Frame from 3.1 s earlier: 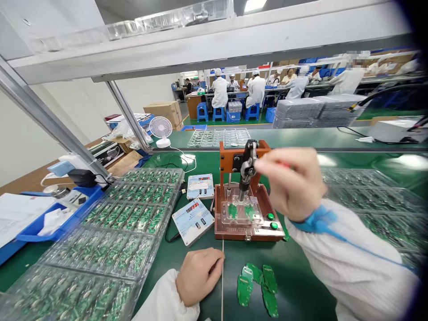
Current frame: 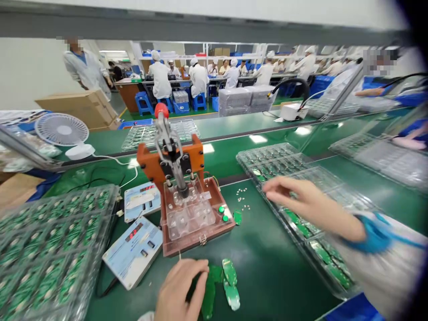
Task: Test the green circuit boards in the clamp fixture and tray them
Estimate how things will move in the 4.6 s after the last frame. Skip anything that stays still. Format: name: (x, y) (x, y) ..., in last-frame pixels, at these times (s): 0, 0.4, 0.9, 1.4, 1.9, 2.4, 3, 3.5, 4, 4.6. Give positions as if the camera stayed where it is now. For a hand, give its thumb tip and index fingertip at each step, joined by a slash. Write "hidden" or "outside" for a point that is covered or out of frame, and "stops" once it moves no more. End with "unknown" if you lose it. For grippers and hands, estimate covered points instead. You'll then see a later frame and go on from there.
red-handled toggle clamp lever: (161, 111) (161, 111) (161, 111) (161, 111) (161, 111) (161, 111) (162, 112) hidden (171, 196) (179, 194)
green circuit board: (208, 296) (208, 297) (208, 298) (182, 226) (183, 226) (181, 229) (177, 230) stops
green circuit board: (229, 272) (229, 274) (229, 272) (204, 218) (201, 220) (199, 223) (196, 223) stops
left hand: (199, 274)/(203, 269) (198, 314)/(204, 305) (201, 318)/(206, 306) (180, 232)/(182, 225) (181, 231)/(184, 226) (181, 237)/(183, 230) (218, 269)/(226, 252) (219, 268)/(225, 254) (222, 271)/(224, 258) (218, 265)/(219, 266)
right hand: (264, 195)/(263, 196) (235, 290)/(228, 274) (234, 287)/(227, 275) (204, 222)/(201, 214) (201, 224)/(198, 219) (208, 215)/(203, 213) (150, 70)/(154, 107) (146, 200)/(117, 173) (177, 227)/(156, 217) (178, 215)/(169, 211)

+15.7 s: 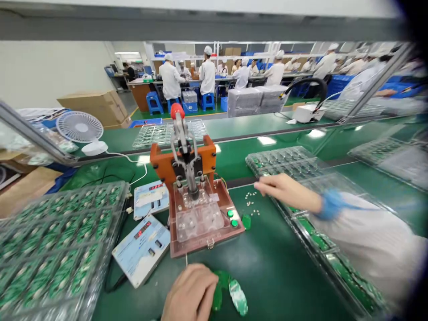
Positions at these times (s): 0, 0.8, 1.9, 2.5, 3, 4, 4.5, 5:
red-handled toggle clamp lever: (177, 111) (177, 111) (177, 111) (177, 111) (179, 114) (189, 194) (194, 199) (194, 199)
green circuit board: (217, 296) (216, 298) (191, 230) (187, 233) stops
green circuit board: (238, 297) (239, 301) (210, 226) stops
right hand: (253, 186)/(265, 197) (244, 316)/(236, 304) (210, 228)/(206, 219) (215, 219)/(209, 216) (181, 85)/(174, 109) (196, 222)/(174, 227) (190, 228)/(190, 220) (189, 228)/(190, 221)

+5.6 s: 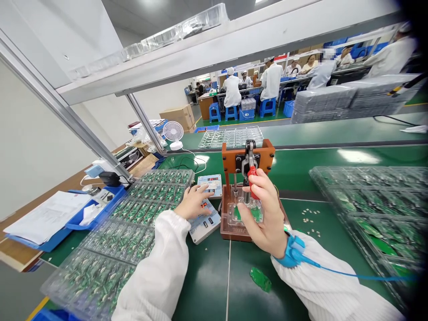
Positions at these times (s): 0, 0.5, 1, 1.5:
left hand: (211, 212)/(214, 193) (210, 222)/(214, 194) (204, 224)/(209, 192) (204, 226)/(208, 192)

